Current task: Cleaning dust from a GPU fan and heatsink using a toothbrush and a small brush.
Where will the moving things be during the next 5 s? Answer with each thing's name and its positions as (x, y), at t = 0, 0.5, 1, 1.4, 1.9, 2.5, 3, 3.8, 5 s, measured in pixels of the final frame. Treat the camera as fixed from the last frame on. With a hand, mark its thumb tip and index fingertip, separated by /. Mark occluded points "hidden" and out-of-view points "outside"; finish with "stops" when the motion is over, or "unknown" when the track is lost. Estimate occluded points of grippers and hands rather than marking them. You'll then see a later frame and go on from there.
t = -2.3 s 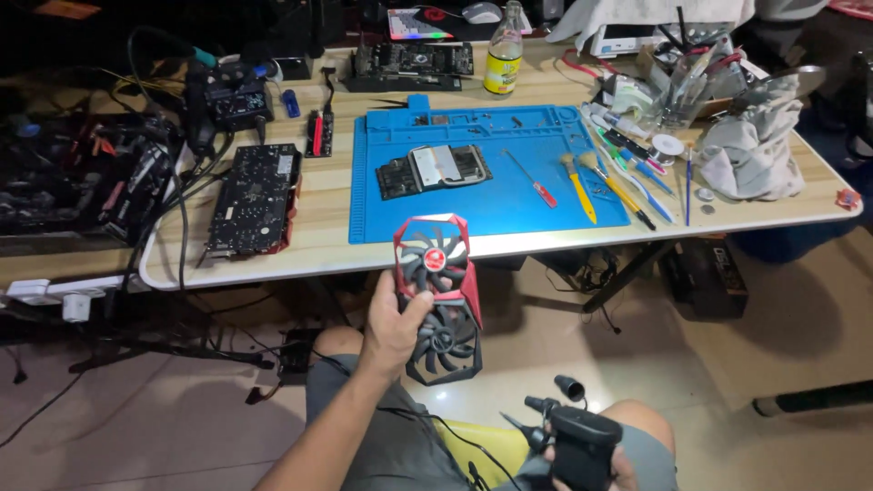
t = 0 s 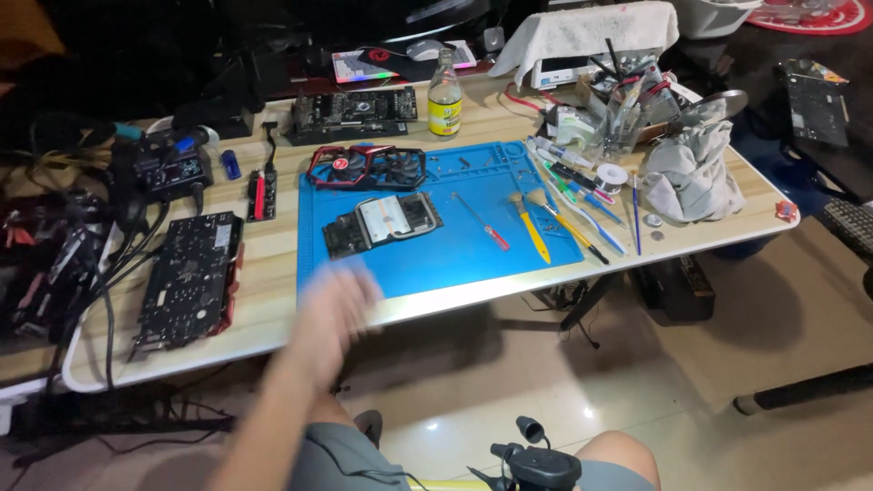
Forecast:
black electric air blower: hidden (415, 481) outside outside (39, 271) (60, 281) (60, 281) (60, 281) hidden
finned GPU heatsink: (383, 222) (383, 222) (383, 222) (383, 222) (383, 222) (383, 222) (395, 217) (403, 230) (430, 397)
left hand: (327, 291)/(362, 294) outside/(432, 473) outside (42, 317)/outside (82, 291)/(15, 265) (288, 252)/(287, 227) (402, 233)/(368, 190) (397, 227)/(385, 209) (429, 389)/(473, 424)

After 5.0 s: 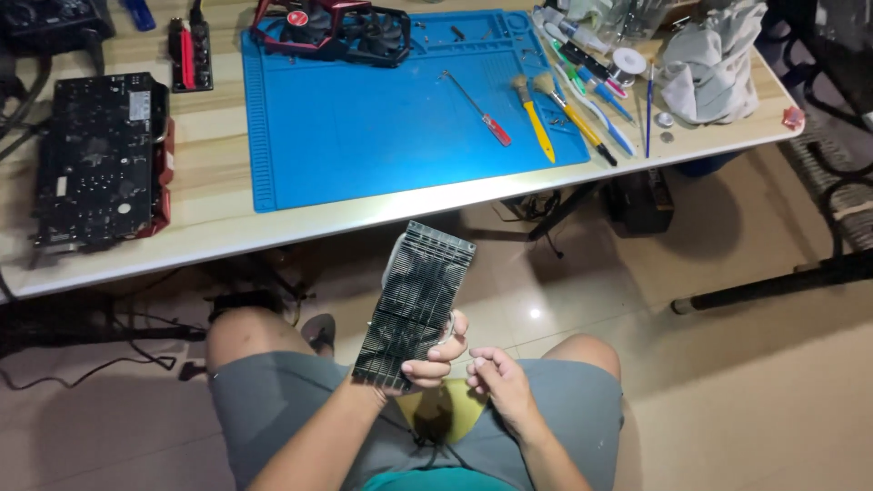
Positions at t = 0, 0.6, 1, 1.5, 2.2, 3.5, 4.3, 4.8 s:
finned GPU heatsink: (413, 306) (427, 319) (421, 317) (436, 324) (417, 299) (446, 301) (449, 293) (441, 289)
small yellow-handled brush: (535, 120) (535, 120) (535, 120) (529, 115) (513, 376) (484, 419) (473, 400) (491, 378)
left hand: (412, 298)/(459, 331) (392, 291)/(471, 303) (402, 295)/(447, 295) (403, 286)/(468, 294) (378, 281)/(454, 280) (396, 275)/(488, 277) (400, 268)/(480, 261) (394, 268)/(468, 251)
right hand: (478, 360)/(472, 354) (577, 212)/(567, 208) (550, 137)/(554, 129) (541, 141)/(549, 136) (511, 383)/(505, 373) (506, 414)/(498, 402) (492, 401)/(479, 389) (487, 382)/(476, 374)

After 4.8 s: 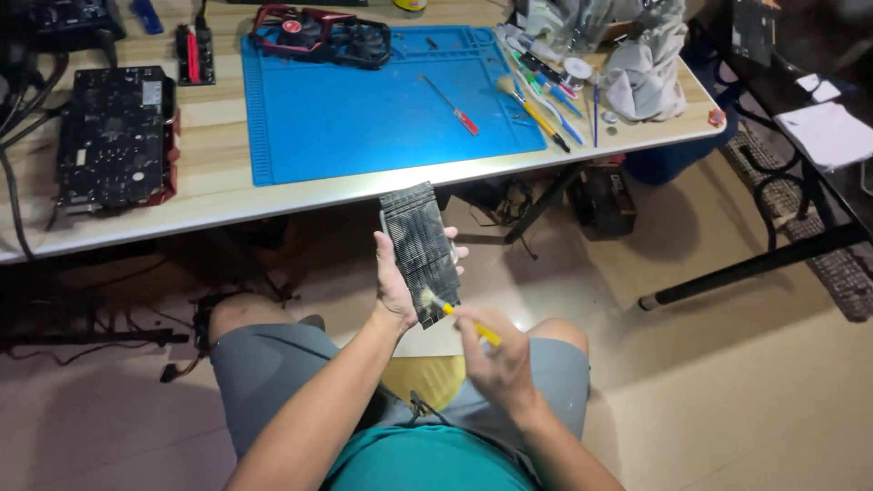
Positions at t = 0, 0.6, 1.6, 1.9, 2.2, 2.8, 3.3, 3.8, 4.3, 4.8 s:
finned GPU heatsink: (420, 254) (413, 254) (433, 271) (433, 274) (429, 277) (426, 285) (423, 292) (423, 297) (426, 310) (420, 298)
small yellow-handled brush: (464, 319) (491, 307) (452, 309) (467, 303) (481, 293) (482, 288) (471, 281) (489, 276) (492, 269) (506, 271)
left hand: (378, 232)/(444, 221) (370, 229)/(438, 221) (400, 234)/(455, 245) (403, 236)/(457, 251) (407, 240)/(457, 259) (404, 247)/(452, 281) (407, 251)/(445, 294) (413, 252)/(450, 290) (420, 267)/(452, 305) (408, 258)/(447, 300)
right hand: (461, 324)/(451, 318) (483, 315)/(473, 310) (465, 321)/(450, 309) (467, 313)/(456, 303) (479, 303)/(464, 296) (477, 299)/(465, 288) (468, 290)/(459, 282) (483, 281)/(474, 271) (493, 274)/(488, 264) (503, 283)/(498, 270)

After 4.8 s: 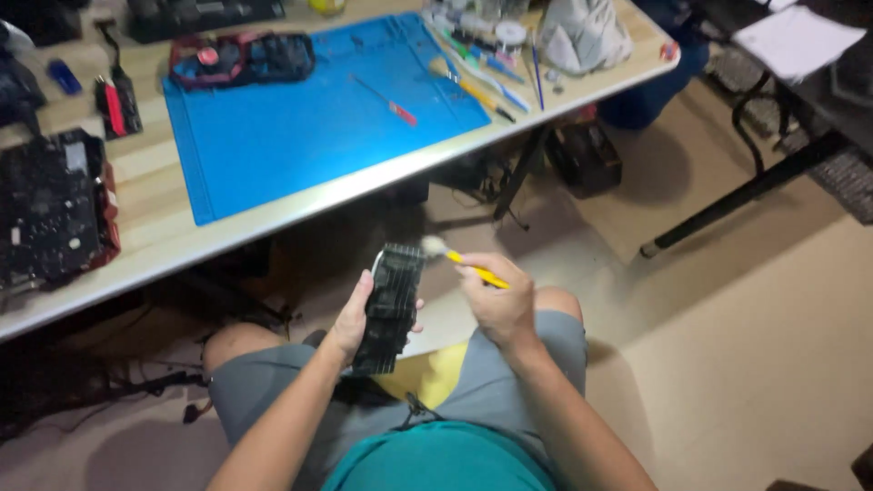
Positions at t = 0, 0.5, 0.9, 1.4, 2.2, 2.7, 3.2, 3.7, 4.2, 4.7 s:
small yellow-handled brush: (467, 265) (427, 287) (440, 281) (433, 300) (421, 293) (419, 297) (424, 302) (412, 313) (419, 317) (407, 321)
left hand: (370, 272)/(419, 305) (361, 278)/(412, 299) (362, 276)/(414, 295) (347, 266)/(409, 284) (365, 278)/(412, 301) (367, 274)/(415, 307) (363, 268)/(416, 310) (366, 273)/(419, 301) (366, 265)/(413, 294) (360, 267)/(416, 292)
right hand: (466, 277)/(457, 265) (431, 296)/(418, 286) (442, 292)/(429, 280) (444, 303)/(429, 292) (419, 299)/(405, 290) (425, 301)/(407, 294) (429, 304)/(413, 297) (418, 315)/(401, 310) (425, 316)/(410, 312) (413, 321)/(398, 316)

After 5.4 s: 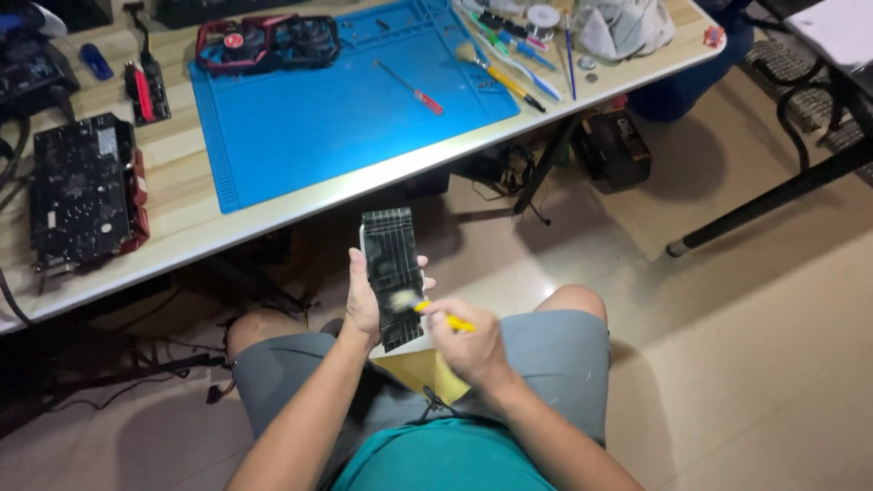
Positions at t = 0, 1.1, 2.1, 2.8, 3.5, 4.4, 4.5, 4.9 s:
finned GPU heatsink: (393, 278) (384, 261) (379, 272) (399, 282) (404, 287) (405, 282) (409, 281) (447, 279)
small yellow-handled brush: (435, 312) (426, 319) (457, 307) (462, 308) (445, 300) (481, 284) (469, 282) (484, 291)
left hand: (356, 250)/(424, 258) (347, 248)/(406, 242) (329, 243)/(404, 233) (355, 255)/(432, 263) (367, 253)/(428, 259) (384, 257)/(427, 265) (392, 256)/(425, 262) (425, 260)/(427, 256)
right hand: (433, 320)/(415, 317) (428, 317)/(414, 315) (459, 313)/(444, 305) (456, 318)/(442, 310) (447, 308)/(427, 304) (480, 293)/(468, 285) (463, 297)/(457, 281) (465, 295)/(471, 275)

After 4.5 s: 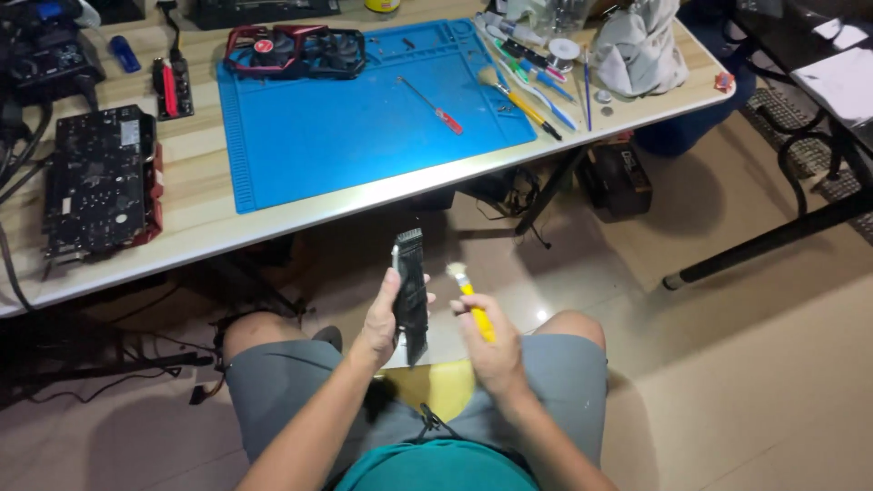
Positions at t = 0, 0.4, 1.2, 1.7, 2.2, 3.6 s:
finned GPU heatsink: (411, 296) (450, 297) (442, 300) (438, 306) (437, 306) (416, 267)
small yellow-handled brush: (472, 301) (485, 312) (480, 293) (502, 297) (509, 307) (438, 354)
left hand: (397, 270)/(428, 278) (430, 277)/(430, 273) (433, 293)/(433, 284) (430, 298)/(429, 286) (427, 292)/(425, 282) (397, 271)/(395, 269)
right hand: (465, 316)/(460, 299) (466, 314)/(473, 294) (478, 297)/(470, 285) (490, 300)/(479, 295) (503, 307)/(491, 303) (443, 348)/(426, 341)

